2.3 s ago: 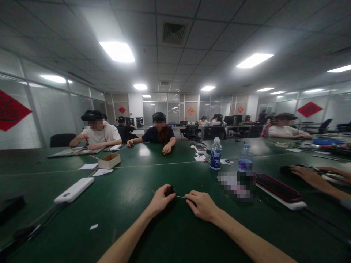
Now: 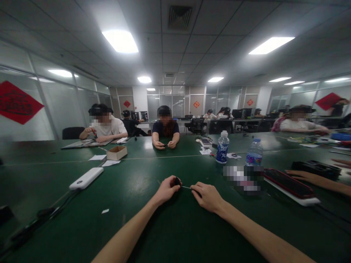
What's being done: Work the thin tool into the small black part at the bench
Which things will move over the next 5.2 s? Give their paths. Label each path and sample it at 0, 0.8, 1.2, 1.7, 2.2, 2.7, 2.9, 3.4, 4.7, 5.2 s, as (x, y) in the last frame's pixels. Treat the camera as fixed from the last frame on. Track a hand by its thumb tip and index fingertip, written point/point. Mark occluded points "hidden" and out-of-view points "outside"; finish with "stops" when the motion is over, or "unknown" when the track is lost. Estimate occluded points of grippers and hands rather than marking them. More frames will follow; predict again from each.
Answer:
small black part: (177, 182) (177, 182) (176, 182) (177, 182) (176, 181) (176, 180) (176, 180) (175, 181) (178, 182) (181, 188)
thin screwdriver: (191, 188) (190, 188) (191, 188) (191, 186) (191, 188) (191, 188) (191, 188) (191, 189) (191, 190) (198, 180)
left hand: (179, 187)/(181, 183) (179, 187)/(181, 182) (181, 186)/(181, 182) (181, 186)/(182, 182) (180, 185)/(181, 180) (180, 183)/(180, 180) (180, 183)/(180, 179) (180, 181)/(179, 179) (182, 188)/(182, 184) (186, 194)/(186, 192)
right hand: (193, 191)/(190, 190) (193, 191)/(189, 190) (193, 191)/(189, 190) (193, 188)/(190, 186) (192, 191)/(189, 189) (192, 191)/(189, 190) (192, 191)/(189, 190) (192, 191)/(189, 191) (191, 190)/(193, 194) (197, 180)/(197, 185)

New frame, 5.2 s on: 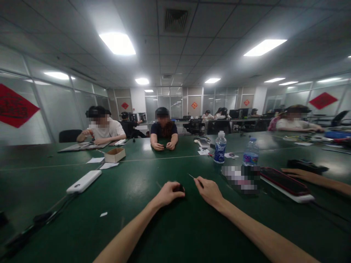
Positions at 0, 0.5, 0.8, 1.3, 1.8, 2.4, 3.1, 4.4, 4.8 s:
small black part: (180, 188) (176, 183) (176, 182) (176, 182) (176, 181) (177, 183) (177, 182) (174, 179) (176, 179)
thin screwdriver: (196, 180) (192, 188) (191, 189) (189, 187) (188, 187) (190, 187) (189, 189) (186, 186) (187, 180)
left hand: (185, 194)/(185, 192) (180, 181)/(182, 179) (179, 180)/(181, 179) (178, 180)/(180, 179) (177, 180)/(179, 178) (179, 183)/(181, 182) (179, 181)/(180, 183) (177, 178)/(177, 180) (178, 178)/(179, 180)
right hand: (196, 180)/(196, 185) (191, 187)/(193, 191) (192, 189)/(192, 191) (193, 190)/(189, 189) (193, 193)/(186, 187) (194, 193)/(188, 188) (191, 193)/(188, 189) (187, 190)/(184, 188) (189, 182)/(186, 183)

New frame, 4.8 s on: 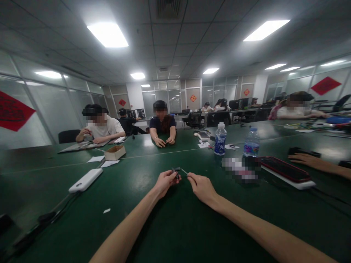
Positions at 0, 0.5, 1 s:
thin screwdriver: (188, 174) (215, 158) (212, 162)
left hand: (178, 172)/(179, 174) (175, 173)/(176, 174) (173, 179)/(173, 175)
right hand: (190, 175)/(187, 176) (214, 159)/(214, 159) (212, 166)/(212, 165)

